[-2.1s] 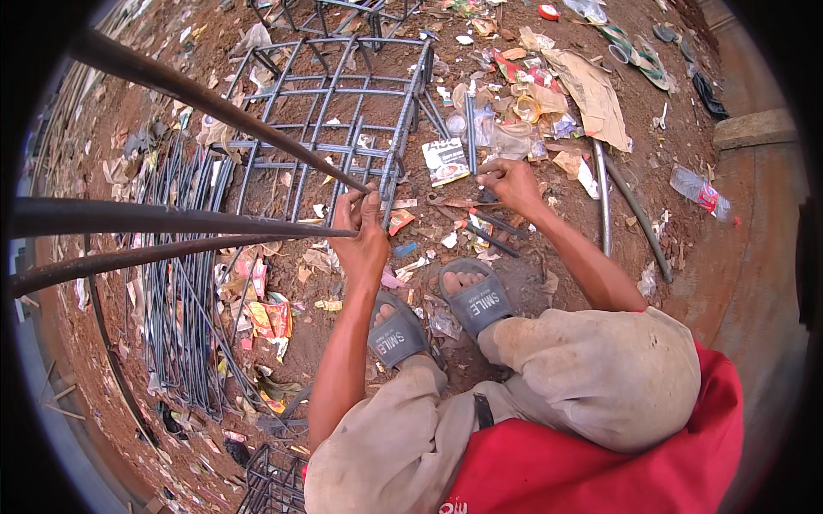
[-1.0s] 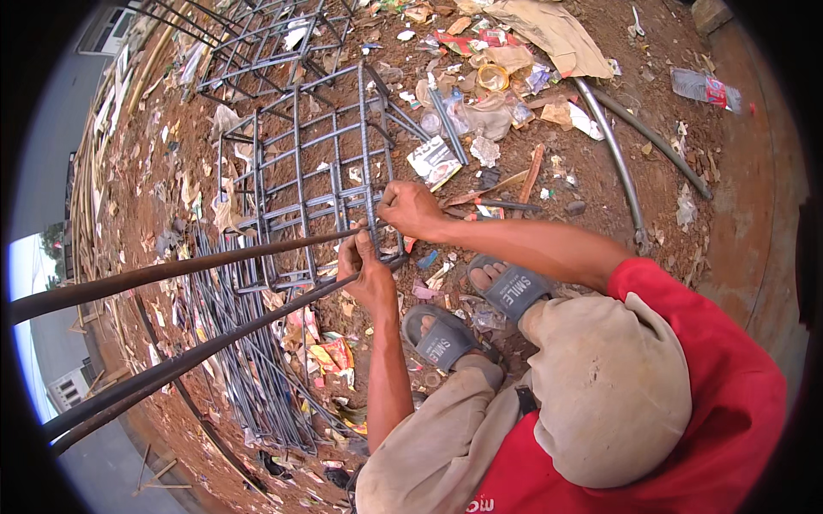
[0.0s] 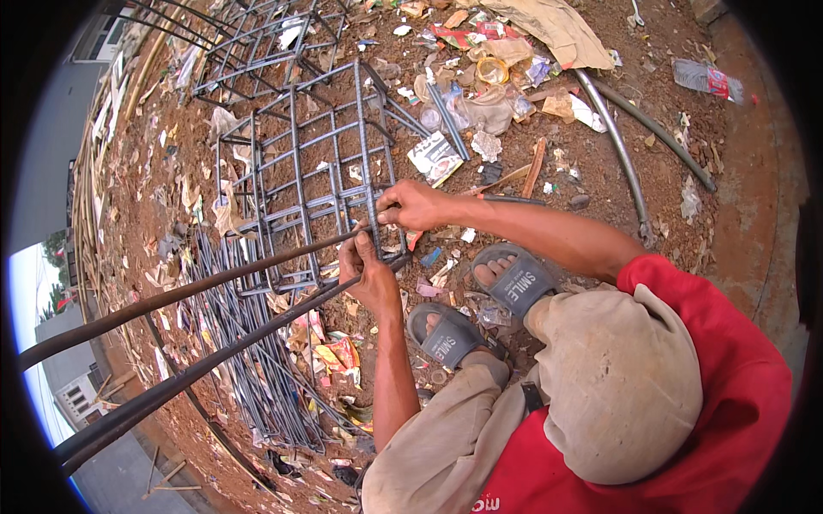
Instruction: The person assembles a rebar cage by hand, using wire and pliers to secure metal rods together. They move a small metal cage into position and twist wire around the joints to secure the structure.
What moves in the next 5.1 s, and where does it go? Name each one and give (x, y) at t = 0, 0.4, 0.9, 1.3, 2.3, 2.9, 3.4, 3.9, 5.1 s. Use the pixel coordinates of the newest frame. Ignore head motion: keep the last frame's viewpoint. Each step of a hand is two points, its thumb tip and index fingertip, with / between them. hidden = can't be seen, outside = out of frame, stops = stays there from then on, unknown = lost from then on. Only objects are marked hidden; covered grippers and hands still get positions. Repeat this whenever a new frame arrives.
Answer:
rebar cage with long upright rods: (312, 184) (314, 183) (313, 184) (313, 184) (313, 185) (311, 181) (297, 192) (304, 192) (307, 190)
short piece of thin tie wire: (374, 216) (374, 218) (375, 219) (372, 227) (375, 227) (376, 223) (365, 231) (375, 229) (381, 225)
right hand: (379, 223)/(379, 217) (380, 221)/(382, 217) (383, 224)/(384, 222) (372, 246)/(388, 215) (383, 228)/(387, 229) (405, 233)/(393, 229) (402, 239)/(382, 236) (389, 236)/(385, 220) (393, 220)/(388, 208)

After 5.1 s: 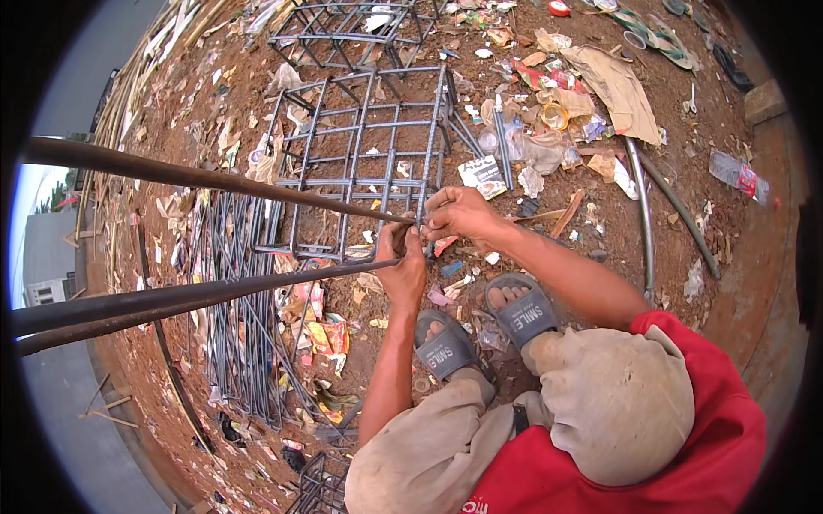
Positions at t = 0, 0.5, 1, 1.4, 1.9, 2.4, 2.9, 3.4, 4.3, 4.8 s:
pliers with black and orange handles: (523, 239) (523, 239) (523, 239) (523, 239) (523, 239) (523, 239) (523, 239) (520, 233) (484, 219) (483, 226)
right hand: (433, 222)/(430, 209) (442, 230)/(412, 208) (438, 224)/(424, 213) (436, 220)/(439, 215) (434, 225)/(442, 219) (425, 218)/(436, 227) (494, 220)/(504, 207) (534, 256)/(531, 241) (529, 242)/(498, 223) (532, 239)/(516, 223)

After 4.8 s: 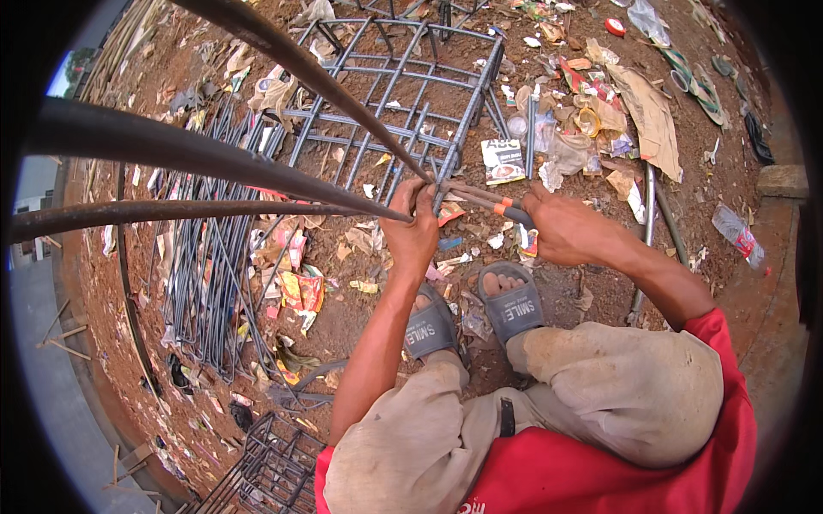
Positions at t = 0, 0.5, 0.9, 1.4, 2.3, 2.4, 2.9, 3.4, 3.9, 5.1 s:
rebar cage with long upright rods: (392, 116) (390, 114) (395, 114) (390, 110) (391, 109) (389, 109) (384, 109) (386, 112) (389, 111) (369, 119)
pliers with black and orange handles: (502, 207) (506, 220) (497, 241) (498, 242) (516, 216) (515, 220) (508, 225) (501, 232) (495, 242) (504, 209)
right hand: (548, 233)/(534, 213) (547, 239)/(529, 232) (497, 289)/(492, 260) (492, 295)/(487, 246) (531, 236)/(523, 257) (530, 238)/(517, 260) (529, 268)/(514, 265) (504, 253)/(512, 287) (493, 265)/(503, 289) (544, 230)/(544, 214)

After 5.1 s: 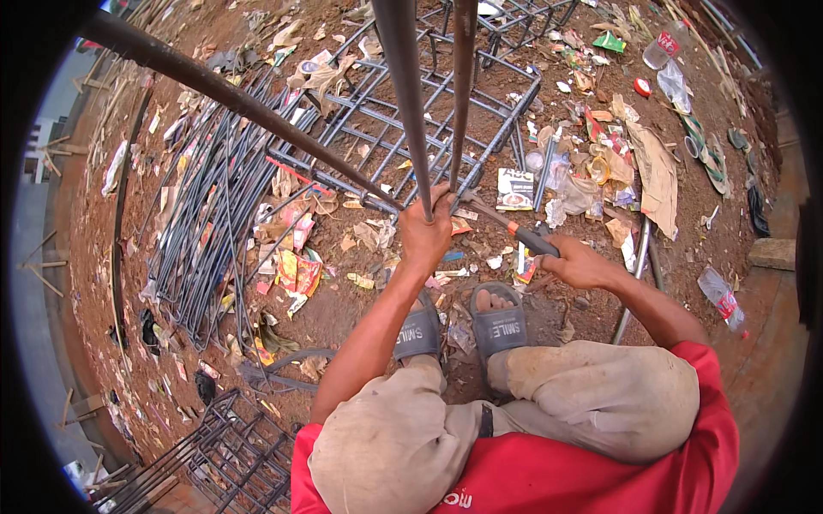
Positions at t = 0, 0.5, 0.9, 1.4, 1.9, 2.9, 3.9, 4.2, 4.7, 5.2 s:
rebar cage with long upright rods: (409, 122) (400, 118) (393, 122) (395, 120) (398, 122) (418, 120) (417, 122) (417, 123) (434, 120) (435, 120)
pliers with black and orange handles: (514, 230) (511, 235) (508, 239) (530, 245) (566, 268) stops
left hand: (449, 196)/(450, 184) (449, 196)/(449, 184) (451, 200)/(452, 189) (451, 199)/(453, 188) (455, 198)/(452, 190) (442, 194)/(444, 187) (444, 195)/(439, 175) (440, 189)/(438, 178) (440, 168)/(428, 144) (440, 146)/(432, 140)
right hand: (544, 258)/(546, 244) (544, 260)/(529, 274) (528, 267)/(533, 283) (535, 279)/(536, 281) (550, 223)/(555, 191) (471, 200)/(457, 180) (462, 197)/(461, 181) (466, 196)/(456, 185) (469, 194)/(462, 180) (469, 192)/(454, 178)

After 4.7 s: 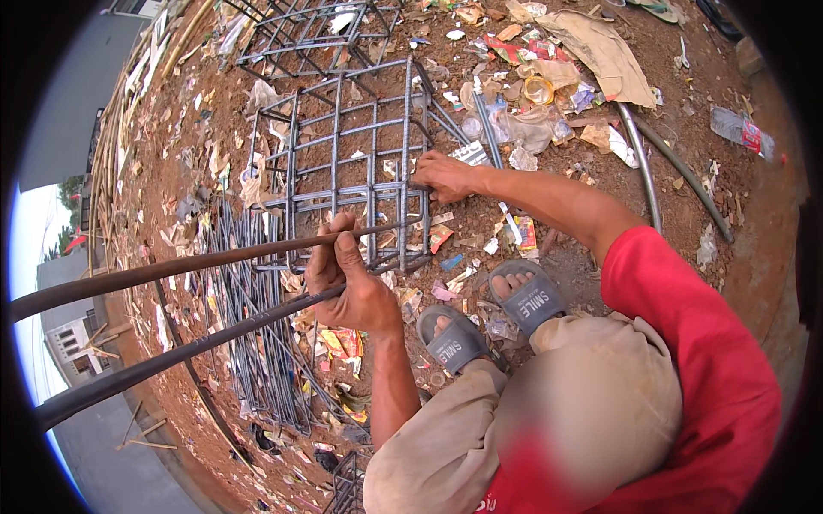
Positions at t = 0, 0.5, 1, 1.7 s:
rebar cage with long upright rods: (345, 173) (344, 175) (344, 174) (282, 214)
left hand: (342, 241)/(324, 227) (322, 233)/(319, 228) (351, 238)/(348, 232) (159, 255)/(176, 251)
right hand: (437, 196)/(423, 189) (435, 195)/(414, 191) (433, 194)/(419, 193) (391, 204)/(370, 187)

